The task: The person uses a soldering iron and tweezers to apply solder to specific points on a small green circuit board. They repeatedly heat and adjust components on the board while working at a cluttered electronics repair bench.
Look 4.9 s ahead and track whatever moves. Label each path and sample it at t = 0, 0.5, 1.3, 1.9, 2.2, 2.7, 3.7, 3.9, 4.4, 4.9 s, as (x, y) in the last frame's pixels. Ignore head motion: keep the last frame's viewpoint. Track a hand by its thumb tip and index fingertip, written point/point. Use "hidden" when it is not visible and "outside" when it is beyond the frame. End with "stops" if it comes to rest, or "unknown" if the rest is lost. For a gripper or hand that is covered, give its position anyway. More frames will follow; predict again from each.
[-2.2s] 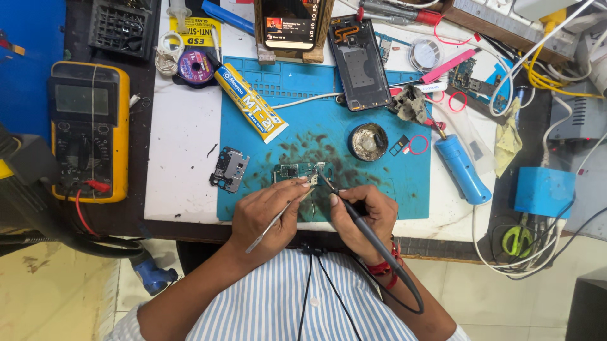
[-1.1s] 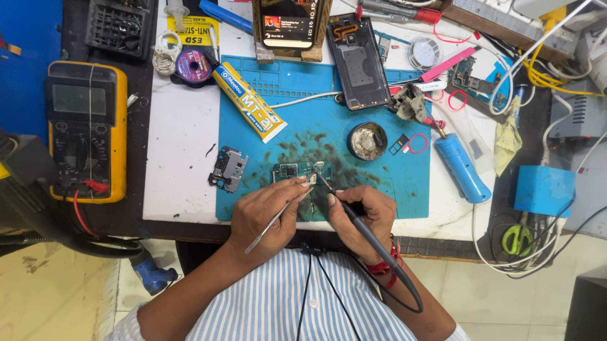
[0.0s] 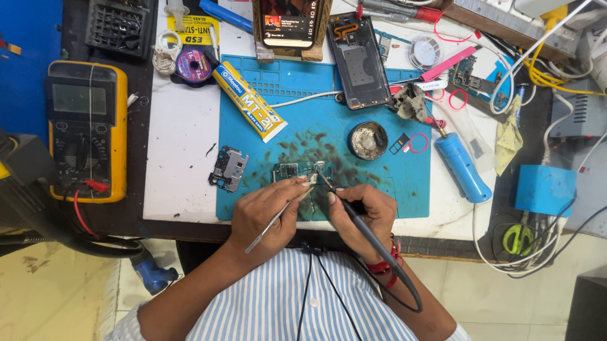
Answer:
dark grey soldering iron: (361, 224) (361, 224) (361, 223) (361, 223) (360, 224) (403, 203) (362, 222) stops
right hand: (333, 195)/(343, 194) (333, 195)/(342, 195) (333, 194)/(342, 193) (333, 194)/(341, 193) (333, 195)/(341, 194) (382, 169)/(390, 171) (334, 194)/(343, 194) stops

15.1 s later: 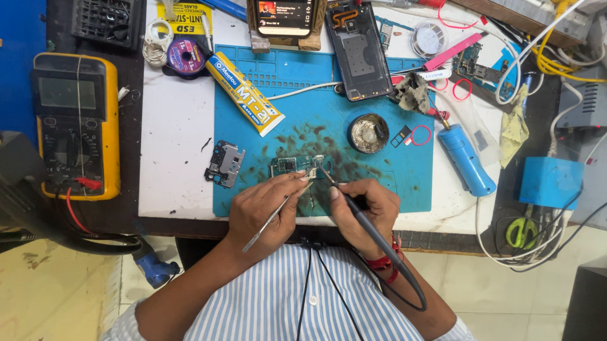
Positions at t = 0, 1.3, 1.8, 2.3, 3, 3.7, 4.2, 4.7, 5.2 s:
dark grey soldering iron: (363, 219) (365, 218) (364, 218) (371, 216) (347, 216) (373, 200) (338, 201) (362, 214) (353, 225)
thin metal tweezers: (271, 218) (273, 217) (272, 217) (270, 210) (290, 181) (199, 182) (234, 198) (246, 200) (252, 201)
small green circuit board: (300, 166) (300, 166) (300, 166) (300, 166) (298, 164) (328, 161) (315, 166) stops
left hand: (301, 190)/(303, 181) (301, 190)/(303, 180) (301, 189)/(304, 181) (299, 191)/(298, 183) (288, 195)/(295, 203) (246, 186)/(255, 175) (266, 182)/(268, 166) (279, 185)/(279, 175) (281, 184)/(281, 177)
right hand: (335, 189)/(344, 190) (339, 189)/(348, 190) (337, 189)/(345, 190) (346, 184)/(348, 176) (318, 193)/(331, 170) (352, 177)/(358, 154) (322, 179)/(313, 155) (341, 190)/(346, 174) (327, 198)/(334, 197)

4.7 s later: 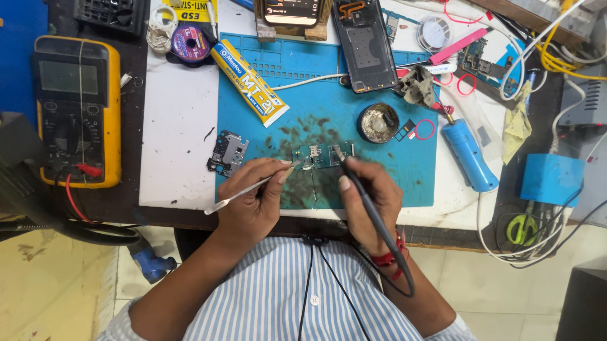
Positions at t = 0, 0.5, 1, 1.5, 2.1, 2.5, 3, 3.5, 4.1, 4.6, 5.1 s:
dark grey soldering iron: (367, 203) (358, 214) (357, 211) (362, 211) (363, 211) (364, 212) (374, 203) (352, 189) (352, 207) (342, 208) (354, 209)
thin metal tweezers: (252, 187) (258, 188) (258, 188) (258, 188) (257, 189) (257, 189) (258, 189) (254, 195) stops
small green circuit board: (323, 155) (323, 155) (323, 155) (323, 155) (323, 155) (323, 155) (323, 155) (325, 153) (310, 170) (300, 176) (300, 176)
right hand: (346, 179)/(351, 164) (332, 187)/(339, 187) (331, 186)/(336, 185) (333, 185)/(338, 184) (335, 185)/(339, 184) (335, 184)/(339, 184) (350, 177)/(350, 166) (328, 167)/(346, 142) (328, 184)/(335, 167) (325, 193)/(335, 172) (324, 186)/(330, 182)

